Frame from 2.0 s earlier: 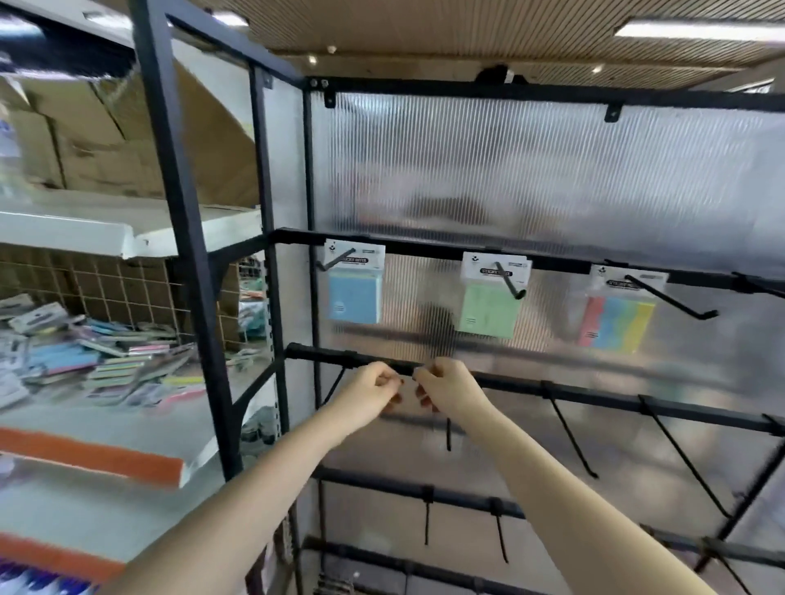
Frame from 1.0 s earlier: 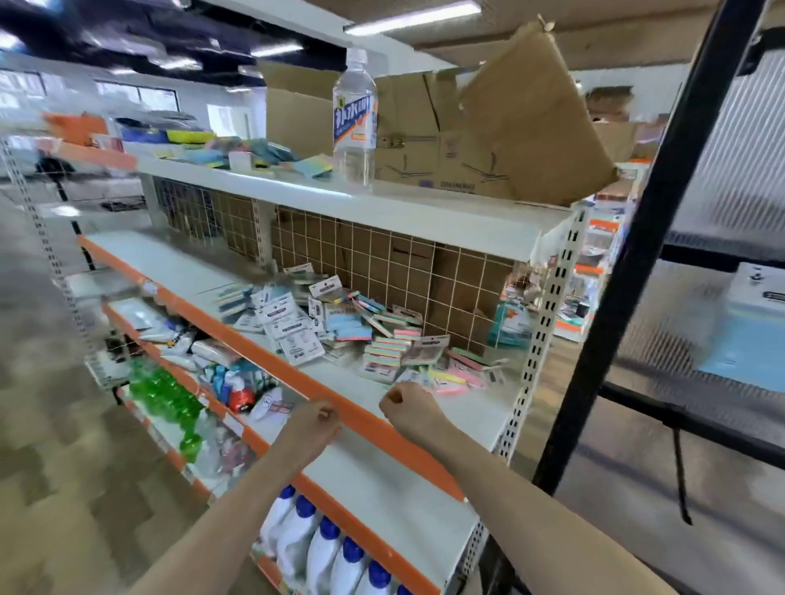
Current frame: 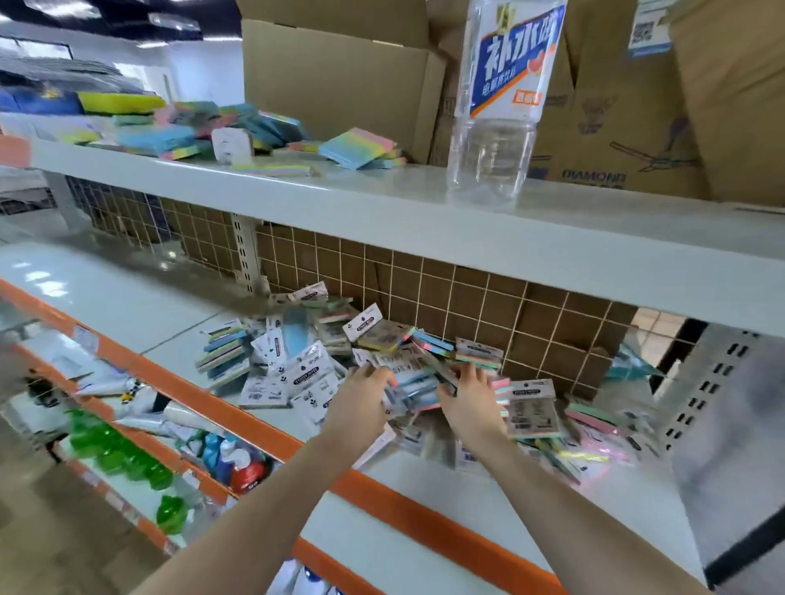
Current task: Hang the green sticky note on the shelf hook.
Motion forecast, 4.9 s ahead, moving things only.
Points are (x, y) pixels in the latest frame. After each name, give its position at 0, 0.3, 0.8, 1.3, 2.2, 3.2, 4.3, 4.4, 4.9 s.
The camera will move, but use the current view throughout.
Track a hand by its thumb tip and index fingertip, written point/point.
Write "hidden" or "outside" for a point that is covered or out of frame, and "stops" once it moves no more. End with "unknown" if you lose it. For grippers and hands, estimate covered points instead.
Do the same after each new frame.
green sticky note pack: (437, 366) (436, 375) (464, 372) (521, 418) outside hidden hidden hidden outside
multicolor striped sticky note pack: (400, 368) (400, 368) (406, 368) (442, 380) outside hidden hidden hidden outside
left hand: (367, 397)/(391, 377) (359, 381)/(375, 369) (394, 340)/(395, 333) (441, 335)/(441, 334) outside unknown
right hand: (441, 384)/(460, 367) (441, 384)/(449, 365) (488, 383)/(481, 392) (531, 407)/(526, 404) outside unknown

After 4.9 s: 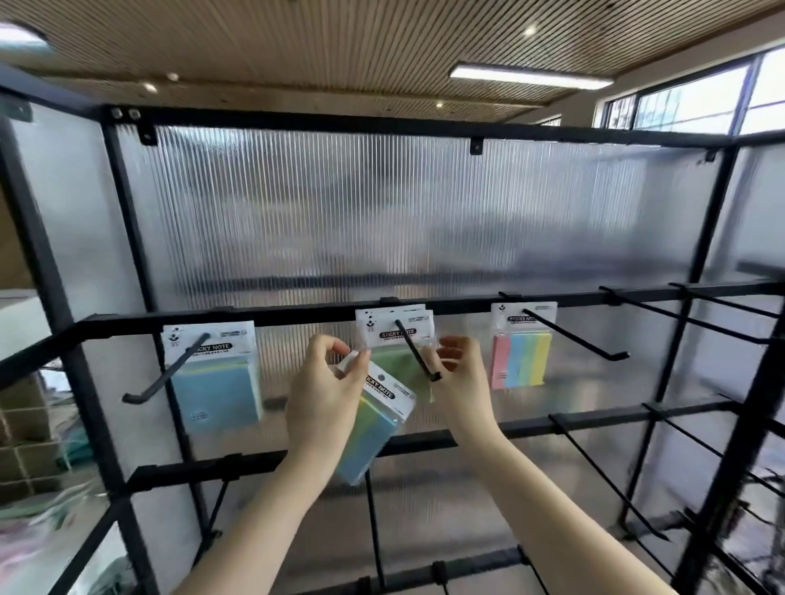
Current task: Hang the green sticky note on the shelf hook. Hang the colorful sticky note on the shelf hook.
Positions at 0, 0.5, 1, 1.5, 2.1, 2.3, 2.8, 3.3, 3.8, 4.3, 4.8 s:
multicolor striped sticky note pack: (372, 420) (491, 456) (636, 449) (608, 404) (533, 355) (520, 346) stops
left hand: (367, 348)/(351, 358) (468, 386)/(462, 389) (636, 369)/(610, 386) (605, 341)/(598, 356) (516, 342)/(491, 338) (503, 340)/(479, 342) (480, 412)/(478, 438) (390, 504)/(391, 512) outside outside outside
right hand: (425, 343)/(439, 339) (505, 417)/(495, 427) (651, 383)/(646, 390) (618, 355)/(625, 371) (549, 337)/(562, 329) (540, 333)/(552, 332) (536, 432)/(529, 439) (442, 480)/(435, 491) outside outside outside

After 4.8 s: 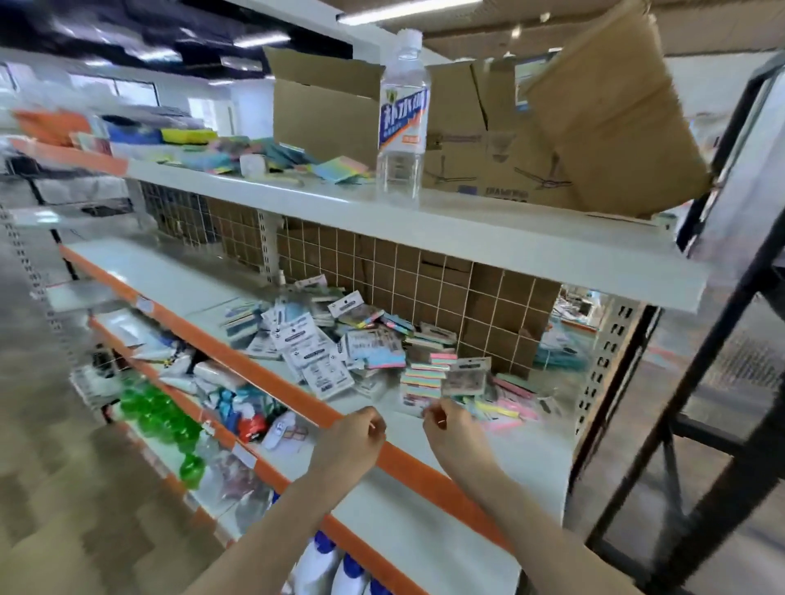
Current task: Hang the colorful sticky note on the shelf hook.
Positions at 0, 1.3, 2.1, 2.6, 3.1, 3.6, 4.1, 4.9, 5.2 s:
multicolor striped sticky note pack: (374, 347) (364, 345) (357, 328) (425, 408) outside outside hidden hidden hidden
multicolor striped sticky note pack: hidden (382, 369) (435, 357) (488, 406) outside hidden hidden hidden hidden
left hand: (375, 423)/(385, 424) (340, 375)/(351, 354) (343, 309)/(347, 318) (448, 373)/(458, 382) outside outside unknown
right hand: (430, 411)/(425, 416) (388, 388)/(394, 353) (433, 373)/(434, 357) (486, 428)/(488, 402) outside unknown

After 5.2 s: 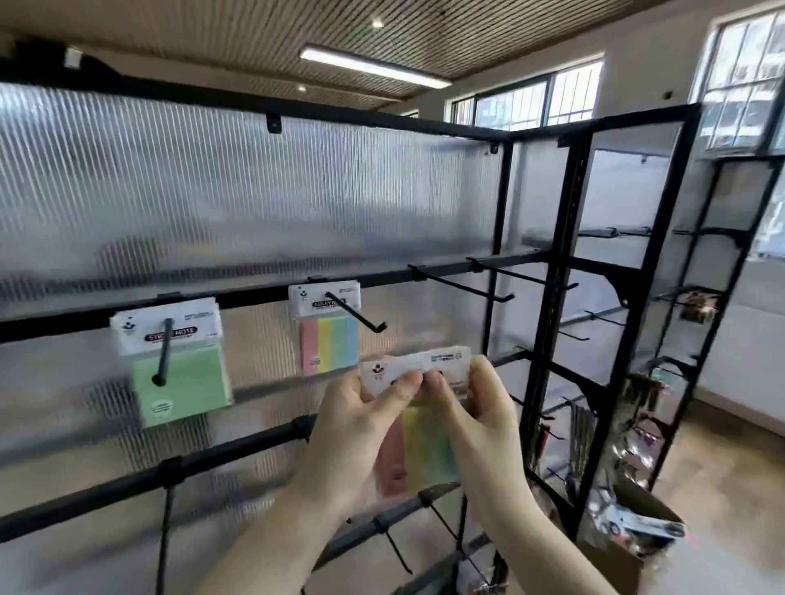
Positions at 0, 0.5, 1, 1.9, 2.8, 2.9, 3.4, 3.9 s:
multicolor striped sticky note pack: (415, 423) (412, 386) (386, 374) (335, 329) (330, 325) (330, 325) (330, 325) hidden
multicolor striped sticky note pack: (420, 423) (414, 386) (389, 373) (338, 330) (331, 327) (331, 327) (331, 327) hidden
left hand: (423, 372)/(441, 371) (391, 332)/(401, 328) (374, 320)/(380, 312) (310, 309)/(286, 308) (264, 444)/(279, 433) (242, 458)/(259, 449) outside unknown
right hand: (426, 373)/(434, 392) (412, 331)/(410, 341) (390, 321)/(388, 334) (349, 311)/(361, 300) (337, 426)/(326, 427) (321, 430)/(310, 434) outside unknown

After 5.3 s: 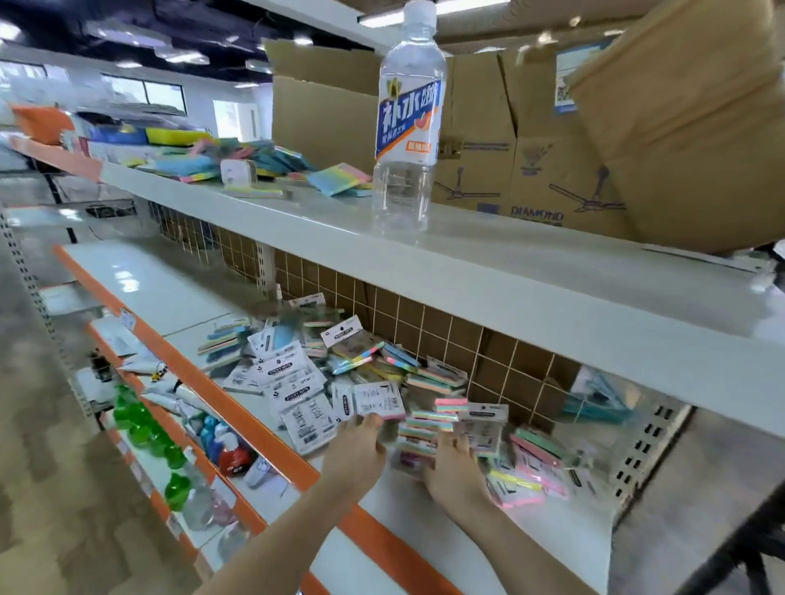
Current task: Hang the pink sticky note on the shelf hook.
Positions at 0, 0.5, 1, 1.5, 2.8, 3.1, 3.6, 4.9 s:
green-blue-yellow-pink striped sticky note pack: (372, 400) (372, 400) (372, 400) (377, 397) (419, 438) (484, 551) outside hidden
pink sticky note pack: (478, 429) (478, 429) (478, 429) (478, 429) (521, 446) (555, 538) outside hidden
left hand: (372, 437)/(379, 421) (376, 444)/(388, 407) (365, 450)/(383, 420) (358, 440)/(375, 413) (432, 391)/(427, 407) (514, 490)/(525, 495) outside unknown
right hand: (426, 460)/(439, 430) (405, 451)/(446, 419) (419, 459)/(432, 421) (401, 445)/(419, 421) (533, 460)/(519, 455) outside/(573, 583) unknown

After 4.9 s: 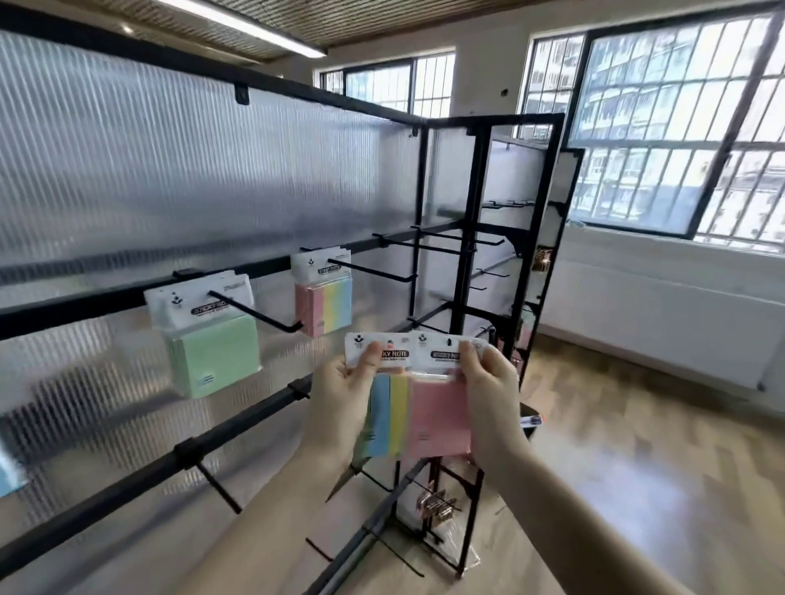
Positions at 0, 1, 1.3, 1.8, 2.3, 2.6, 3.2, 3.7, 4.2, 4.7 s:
green-blue-yellow-pink striped sticky note pack: (380, 399) (402, 315) (366, 305) (341, 291) stops
pink sticky note pack: (442, 399) (432, 337) (399, 326) (375, 331) (455, 321) (493, 289) (472, 281) (399, 266) (391, 269) (391, 269)
left hand: (383, 339)/(398, 360) (400, 274)/(392, 280) (361, 271)/(327, 272) (315, 291)/(305, 309) (454, 285)/(454, 293) (486, 248)/(477, 269) (467, 247)/(465, 255) (391, 264)/(378, 270) (367, 316)/(364, 321) (350, 400)/(363, 398)
right hand: (460, 338)/(451, 365) (410, 278)/(416, 295) (375, 271)/(391, 270) (358, 277)/(370, 284) (450, 278)/(458, 283) (488, 255)/(503, 248) (464, 252)/(469, 247) (402, 258)/(408, 242) (391, 312)/(387, 315) (370, 356)/(360, 363)

